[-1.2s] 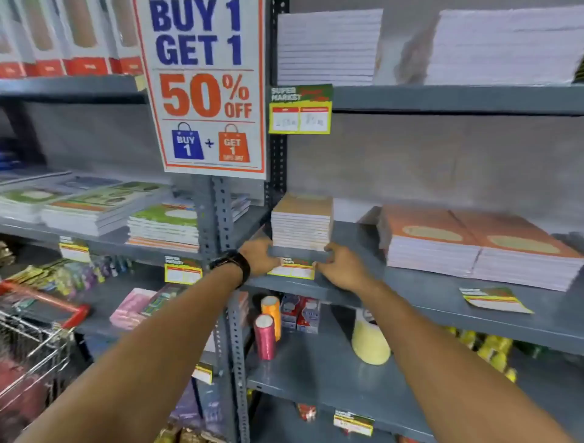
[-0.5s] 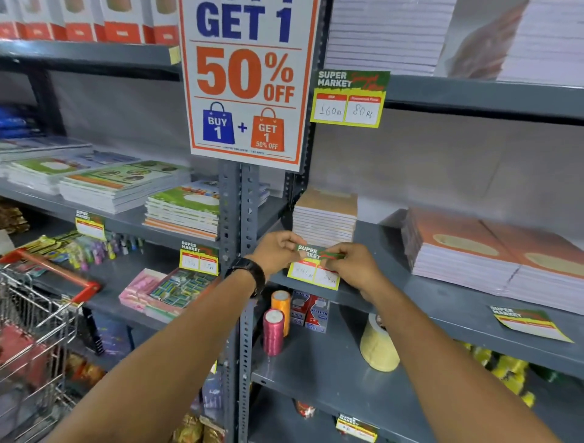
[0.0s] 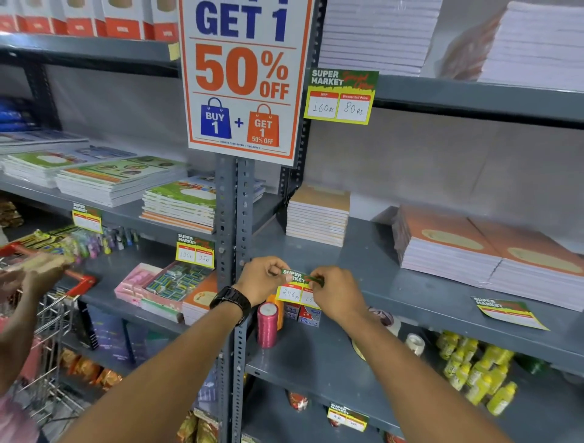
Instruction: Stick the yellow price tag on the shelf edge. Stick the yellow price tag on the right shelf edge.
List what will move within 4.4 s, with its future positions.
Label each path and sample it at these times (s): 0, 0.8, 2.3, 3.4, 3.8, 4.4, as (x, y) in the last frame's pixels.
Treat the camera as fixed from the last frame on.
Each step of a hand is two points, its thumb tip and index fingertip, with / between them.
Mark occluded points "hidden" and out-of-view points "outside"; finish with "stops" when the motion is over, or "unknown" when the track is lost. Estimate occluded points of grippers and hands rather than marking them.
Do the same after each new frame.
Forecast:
yellow price tag: (510, 312) (510, 312) (509, 313) (532, 355) (516, 355) (524, 353)
left hand: (292, 278)/(289, 274) (291, 278)/(289, 275) (453, 289)/(442, 280) (529, 338)/(526, 338) (508, 342)/(501, 338) (512, 337)/(502, 331)
right hand: (314, 281)/(310, 280) (318, 282)/(317, 280) (521, 303)/(529, 296) (539, 350)/(538, 352) (536, 354)/(529, 348) (540, 351)/(549, 350)

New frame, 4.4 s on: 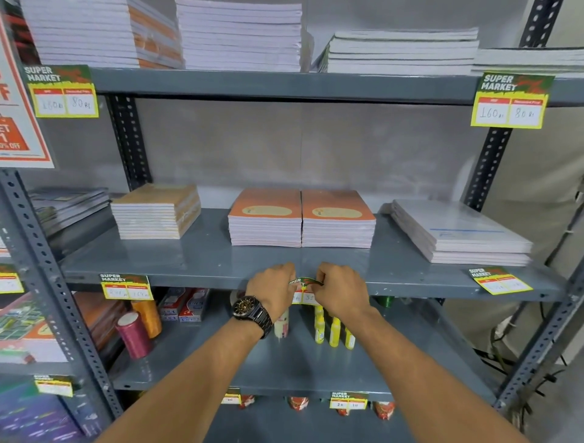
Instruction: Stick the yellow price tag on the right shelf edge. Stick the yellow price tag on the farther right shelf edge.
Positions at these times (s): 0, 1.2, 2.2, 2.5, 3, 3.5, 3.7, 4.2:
yellow price tag: (499, 280) (499, 280) (502, 280) (517, 285) (514, 304) (511, 301) stops
left hand: (298, 281)/(290, 278) (303, 283)/(289, 257) (484, 273)/(486, 266) (500, 273)/(501, 267) (495, 296)/(500, 296) (490, 291)/(496, 291) (494, 291)/(491, 285) (496, 291)/(486, 281)
right hand: (317, 286)/(322, 284) (342, 283)/(350, 276) (513, 282)/(519, 263) (519, 276)/(516, 268) (515, 297)/(512, 292) (517, 295)/(513, 289) (516, 293)/(511, 289) (510, 295)/(517, 290)

